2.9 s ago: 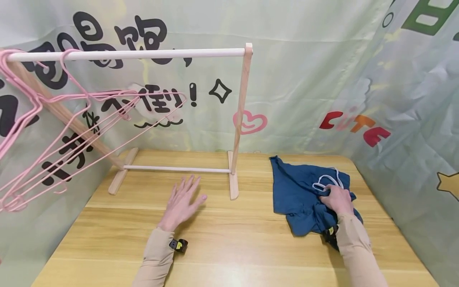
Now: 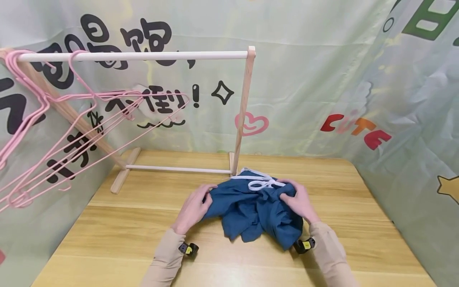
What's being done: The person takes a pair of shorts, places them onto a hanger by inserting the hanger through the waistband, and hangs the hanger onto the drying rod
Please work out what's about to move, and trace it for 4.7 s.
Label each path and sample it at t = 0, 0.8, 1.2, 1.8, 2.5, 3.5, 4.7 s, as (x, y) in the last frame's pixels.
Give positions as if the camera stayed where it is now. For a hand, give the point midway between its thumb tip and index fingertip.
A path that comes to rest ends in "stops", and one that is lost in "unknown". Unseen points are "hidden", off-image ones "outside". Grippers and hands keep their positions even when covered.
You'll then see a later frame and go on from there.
dark blue shorts with white drawstring: (252, 208) (236, 203) (233, 204) (234, 204) (234, 205) (248, 155) (230, 137)
left hand: (217, 191) (184, 190) (207, 183) (223, 180) (221, 184) (184, 110) (165, 90)
right hand: (284, 188) (280, 187) (283, 188) (289, 196) (289, 197) (318, 119) (302, 94)

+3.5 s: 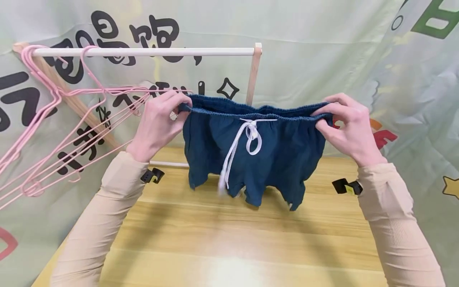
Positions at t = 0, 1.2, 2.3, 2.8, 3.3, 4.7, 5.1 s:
dark blue shorts with white drawstring: (252, 151) (235, 133) (228, 196) (227, 196) stops
left hand: (190, 106) (172, 86) (191, 194) (194, 193) (177, 162) (106, 99) (105, 100)
right hand: (324, 117) (308, 92) (278, 188) (278, 187) stops

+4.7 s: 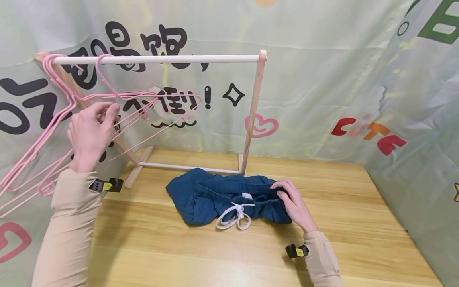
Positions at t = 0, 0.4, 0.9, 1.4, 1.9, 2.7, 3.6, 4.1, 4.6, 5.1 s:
pink wire hanger: (117, 113) (117, 113) (116, 110) (114, 106) (122, 113) (160, 144) (189, 158) (195, 161) (207, 165) (218, 170)
left hand: (118, 103) (116, 104) (116, 101) (113, 96) (121, 105) (156, 138) (185, 152) (192, 154) (206, 158) (217, 165)

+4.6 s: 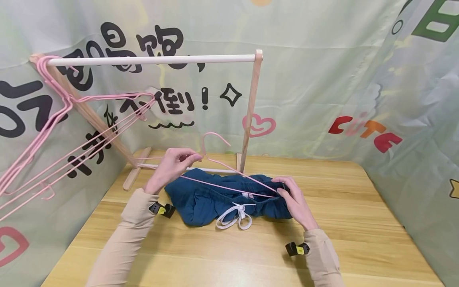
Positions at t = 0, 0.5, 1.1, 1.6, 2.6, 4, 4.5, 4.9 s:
dark blue shorts with white drawstring: (228, 199) (229, 199) (231, 199) (234, 200) (244, 200) (254, 200) stops
pink wire hanger: (205, 166) (216, 170) (235, 176) (241, 179) (252, 178) (277, 168) (284, 166) (285, 168)
left hand: (204, 159) (215, 166) (233, 170) (242, 173) (250, 172) (243, 195) (234, 199) (224, 198)
right hand: (280, 185) (279, 183) (282, 181) (281, 179) (260, 173) (288, 165) (294, 166) (295, 165)

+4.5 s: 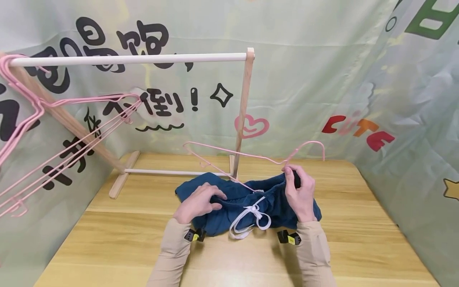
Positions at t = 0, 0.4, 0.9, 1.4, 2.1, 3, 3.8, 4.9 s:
dark blue shorts with white drawstring: (249, 205) (249, 206) (250, 204) (242, 205) (238, 204) (243, 207) (245, 210) (239, 212)
pink wire hanger: (278, 170) (279, 171) (282, 172) (283, 172) (277, 173) (276, 177) (271, 182) (253, 185)
left hand: (227, 204) (217, 203) (207, 194) (194, 184) (171, 162) (190, 183) (202, 190) (226, 190)
right hand: (289, 169) (290, 169) (293, 169) (296, 170) (292, 172) (290, 175) (279, 178) (260, 182)

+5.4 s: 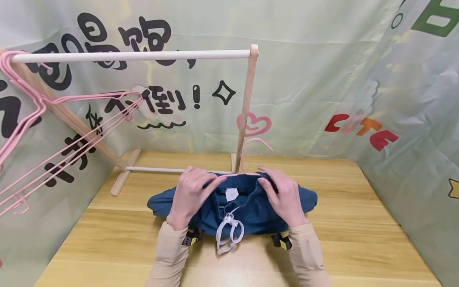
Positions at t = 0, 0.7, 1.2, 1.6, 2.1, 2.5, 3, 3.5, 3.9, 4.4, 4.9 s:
dark blue shorts with white drawstring: (234, 207) (219, 196) (219, 197) (220, 196) (215, 198) (212, 199) (209, 198) (208, 198) (204, 198) (200, 197) (196, 198)
pink wire hanger: (240, 179) (217, 165) (212, 162) (209, 160) (210, 161) (201, 160) (194, 159) (192, 156) (190, 157) (187, 157) (185, 158)
left hand: (224, 182) (200, 167) (196, 165) (192, 164) (193, 164) (184, 162) (177, 161) (173, 161) (172, 161) (169, 161) (167, 162)
right hand: (263, 174) (288, 171) (297, 167) (302, 167) (284, 171) (291, 173) (290, 174) (293, 173) (290, 172) (277, 155) (257, 126)

